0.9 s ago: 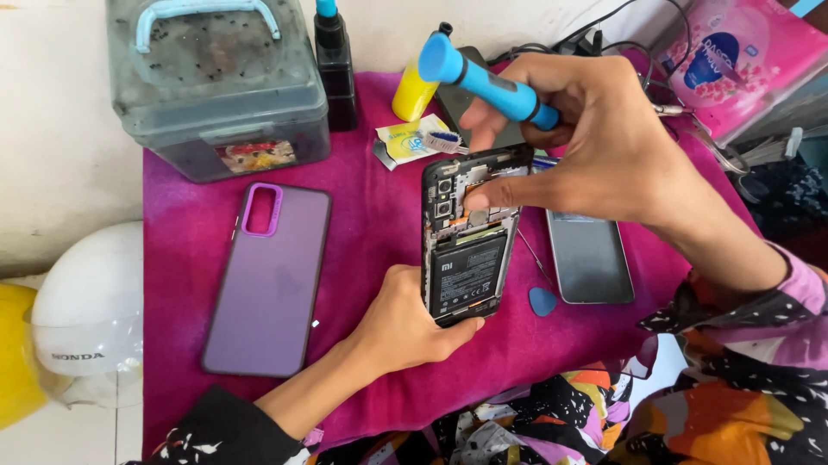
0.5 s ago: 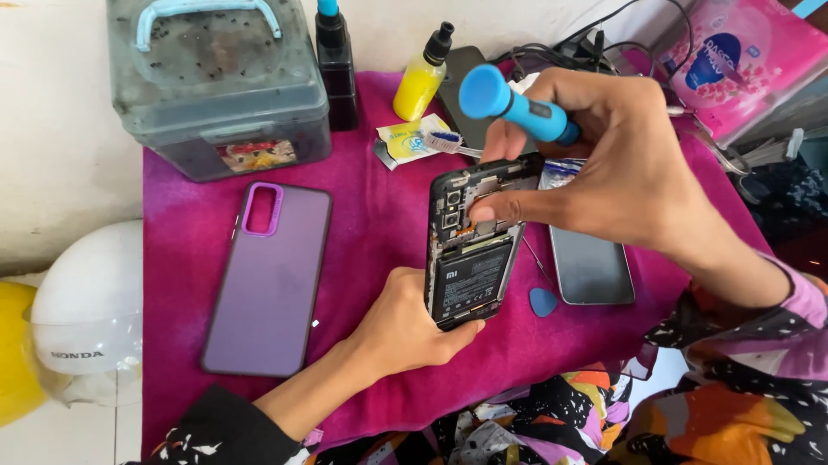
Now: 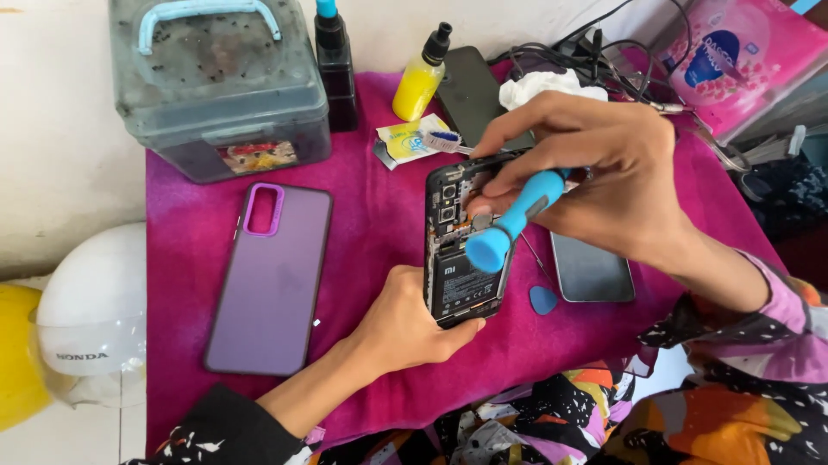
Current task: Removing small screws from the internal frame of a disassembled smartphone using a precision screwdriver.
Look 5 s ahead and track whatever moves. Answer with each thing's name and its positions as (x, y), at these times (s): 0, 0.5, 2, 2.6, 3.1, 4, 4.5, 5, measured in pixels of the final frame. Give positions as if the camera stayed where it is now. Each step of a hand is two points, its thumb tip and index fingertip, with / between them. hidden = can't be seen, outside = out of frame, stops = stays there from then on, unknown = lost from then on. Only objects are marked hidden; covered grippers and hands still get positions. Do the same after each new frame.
opened smartphone with exposed battery: (466, 245) (469, 238) (467, 232) (468, 235) (473, 236) (364, 169) (378, 169) (380, 171)
blue precision screwdriver: (530, 207) (511, 200) (518, 156) (503, 164) (534, 133) (562, 77) (546, 127) (631, 88)
left hand: (480, 315)/(452, 314) (484, 316)/(468, 308) (483, 315)/(468, 306) (481, 315)/(460, 307) (484, 313)/(462, 309) (441, 250)/(424, 236) (453, 253)/(434, 244) (448, 258)/(431, 231)
right hand: (469, 215)/(489, 192) (471, 204)/(481, 187) (479, 182)/(490, 152) (458, 211)/(473, 141) (465, 199)/(480, 156) (546, 103)/(529, 117) (517, 148)/(501, 162) (600, 99)/(578, 112)

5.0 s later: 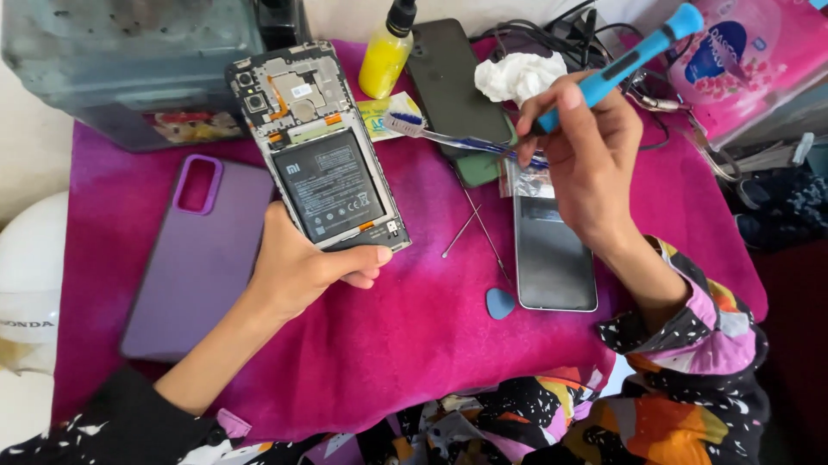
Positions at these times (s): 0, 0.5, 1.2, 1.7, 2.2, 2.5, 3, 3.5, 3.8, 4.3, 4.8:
opened smartphone with exposed battery: (320, 155) (343, 173) (343, 180) (343, 179) (344, 180) (343, 178) (350, 168) (365, 172) (368, 173) (365, 166) (368, 166)
blue precision screwdriver: (602, 81) (533, 63) outside outside outside outside outside (506, 143) (504, 162) stops
left hand: (390, 257)/(377, 225) (393, 261)/(385, 230) (386, 270)/(374, 255) (384, 270)/(374, 256) (387, 271)/(376, 255) (384, 269)/(372, 257) (392, 264)/(384, 245) (409, 270)/(408, 245) (416, 272)/(402, 253) (415, 268)/(403, 248) (413, 264)/(414, 235)
right hand: (565, 92)/(544, 105) (473, 90)/(482, 75) outside outside outside outside outside (463, 183)/(464, 182) (465, 195)/(459, 190) (460, 202)/(454, 196) (464, 202)/(464, 198)

